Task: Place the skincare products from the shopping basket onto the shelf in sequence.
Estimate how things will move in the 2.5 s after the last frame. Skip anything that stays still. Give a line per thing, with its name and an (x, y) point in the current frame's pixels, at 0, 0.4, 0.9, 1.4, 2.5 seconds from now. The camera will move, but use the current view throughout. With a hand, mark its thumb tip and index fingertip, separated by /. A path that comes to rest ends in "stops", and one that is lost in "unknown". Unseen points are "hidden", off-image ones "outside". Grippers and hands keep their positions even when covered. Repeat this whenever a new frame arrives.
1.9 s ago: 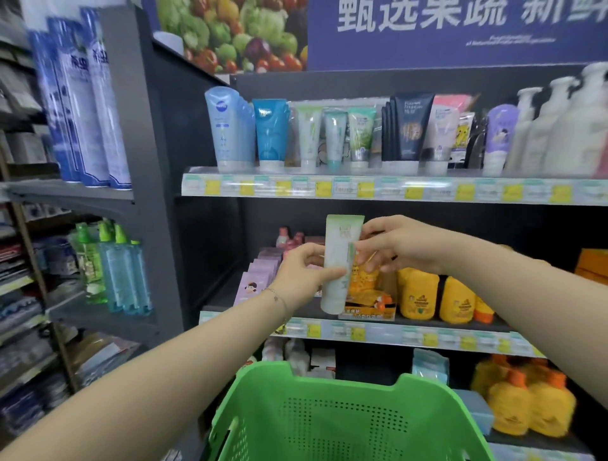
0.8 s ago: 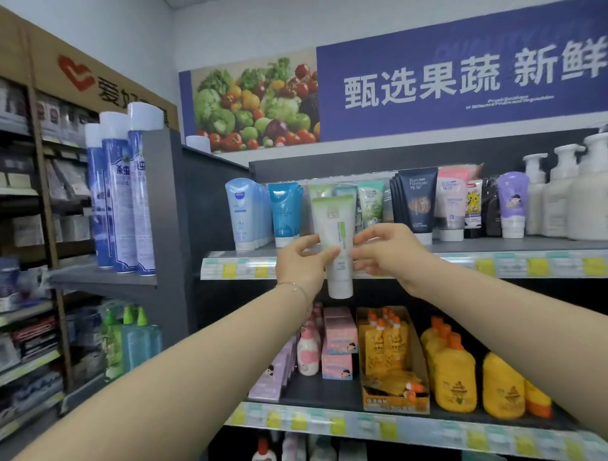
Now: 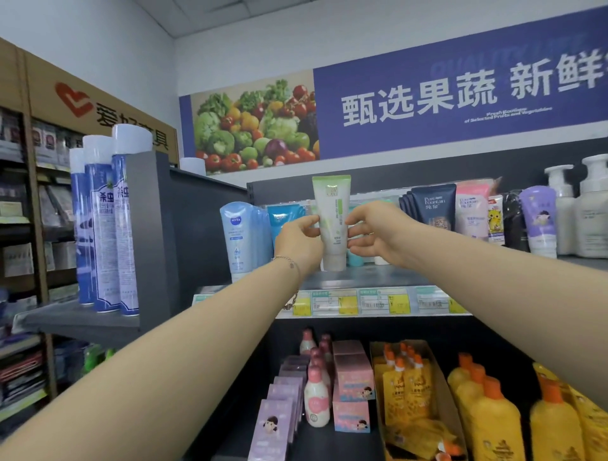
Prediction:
white tube with lime-green top: (333, 221) (328, 230) (323, 236) (322, 237) (328, 252)
left hand: (319, 245)/(319, 217) (315, 251)/(329, 232) (318, 253)/(323, 237) (322, 252)/(320, 244) (368, 415)/(360, 395)
right hand: (346, 223)/(344, 223) (339, 233)/(334, 230) (324, 234)/(326, 234) (322, 242)/(327, 237) (386, 416)/(397, 409)

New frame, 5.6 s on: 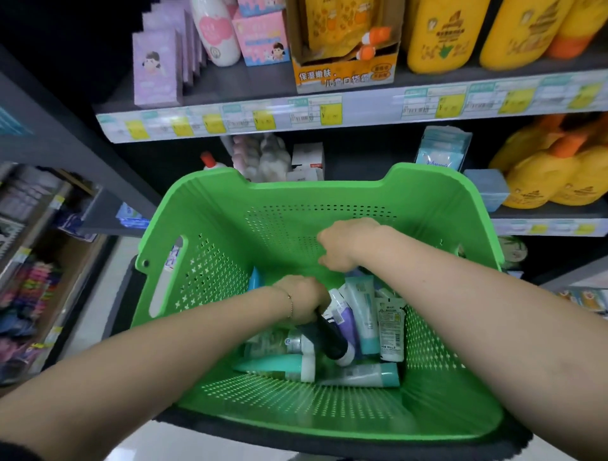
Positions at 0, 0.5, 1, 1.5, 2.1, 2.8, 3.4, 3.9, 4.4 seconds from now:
navy Pure Fountain tube: (328, 337) (294, 260) (274, 183) outside outside hidden hidden hidden hidden
left hand: (311, 310)/(316, 308) (274, 239)/(285, 234) (228, 161)/(246, 135) (275, 75)/outside outside unknown
right hand: (324, 254)/(327, 246) (311, 270)/(305, 230) (267, 232)/(274, 189) (229, 47)/outside unknown

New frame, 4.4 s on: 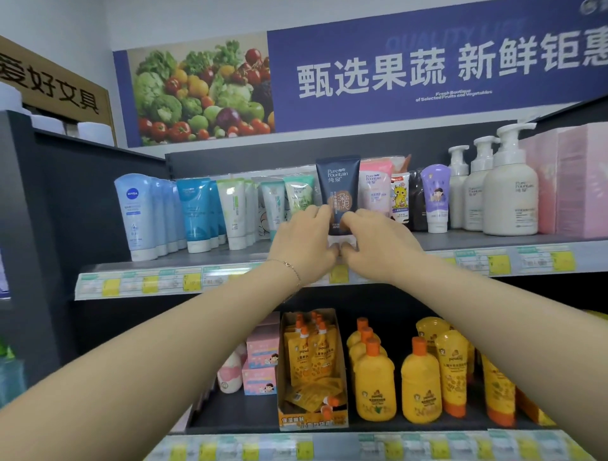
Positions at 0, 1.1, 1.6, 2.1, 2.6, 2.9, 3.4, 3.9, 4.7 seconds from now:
left hand: (340, 238)/(332, 219) outside outside outside outside outside outside outside outside
right hand: (340, 236)/(342, 223) outside outside outside outside outside outside outside outside

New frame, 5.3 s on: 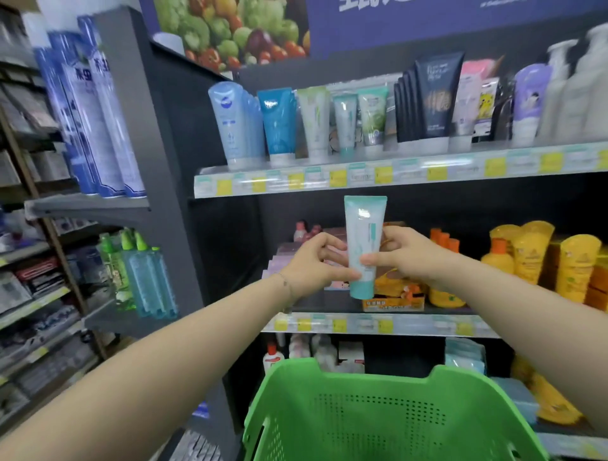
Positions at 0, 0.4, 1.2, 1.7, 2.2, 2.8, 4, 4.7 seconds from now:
pale mint tube with teal cap: (364, 246) (355, 207) (350, 126) (361, 99) (360, 104) (348, 119) (346, 114) (346, 126)
left hand: (358, 275)/(345, 252) (363, 229)/(343, 211) (357, 140)/(340, 128) (370, 109)/(355, 102) (369, 114)/(349, 105) (358, 138)/(349, 129) (354, 130)/(353, 127) (336, 131)/(333, 126)
right hand: (357, 257)/(357, 244) (349, 213)/(351, 207) (345, 130)/(363, 124) (366, 105)/(370, 97) (370, 105)/(366, 102) (357, 129)/(353, 126) (363, 117)/(363, 117) (352, 120)/(352, 117)

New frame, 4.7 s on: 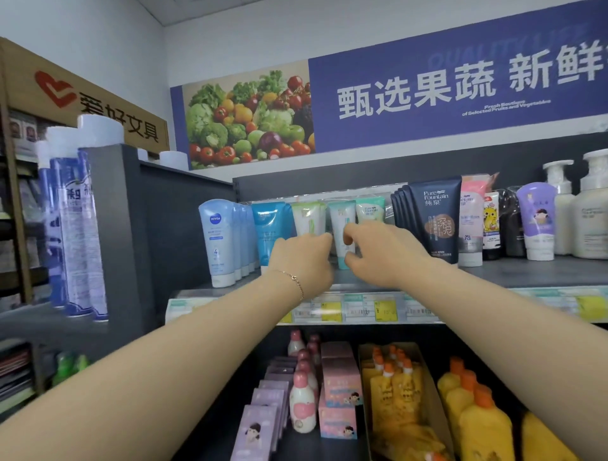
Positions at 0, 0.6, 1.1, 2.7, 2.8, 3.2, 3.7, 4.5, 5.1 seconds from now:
left hand: (328, 255)/(325, 247) (330, 393)/(326, 378) outside outside outside unknown
right hand: (345, 245)/(345, 240) (354, 387)/(353, 366) outside outside outside outside outside outside outside

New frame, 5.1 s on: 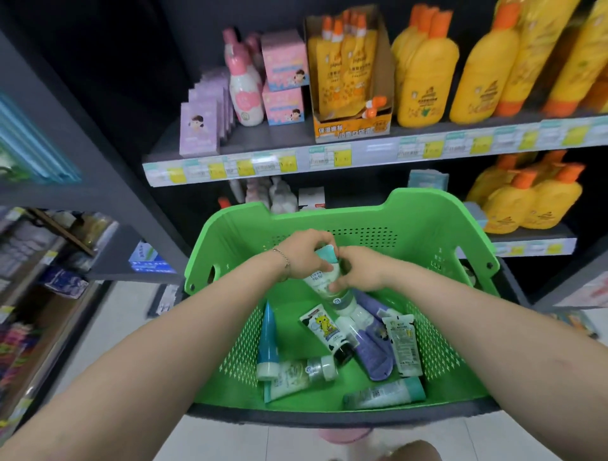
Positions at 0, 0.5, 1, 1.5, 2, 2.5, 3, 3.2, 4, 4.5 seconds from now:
green Pure Fountain tube with white cap: (329, 279) (332, 221) (342, 114) outside outside outside outside outside outside outside
left hand: (333, 267)/(336, 256) (334, 231)/(318, 189) (342, 152)/(321, 113) outside outside outside outside outside outside outside
right hand: (326, 291)/(321, 269) (328, 228)/(328, 206) (340, 109)/(341, 97) outside outside outside outside outside outside outside

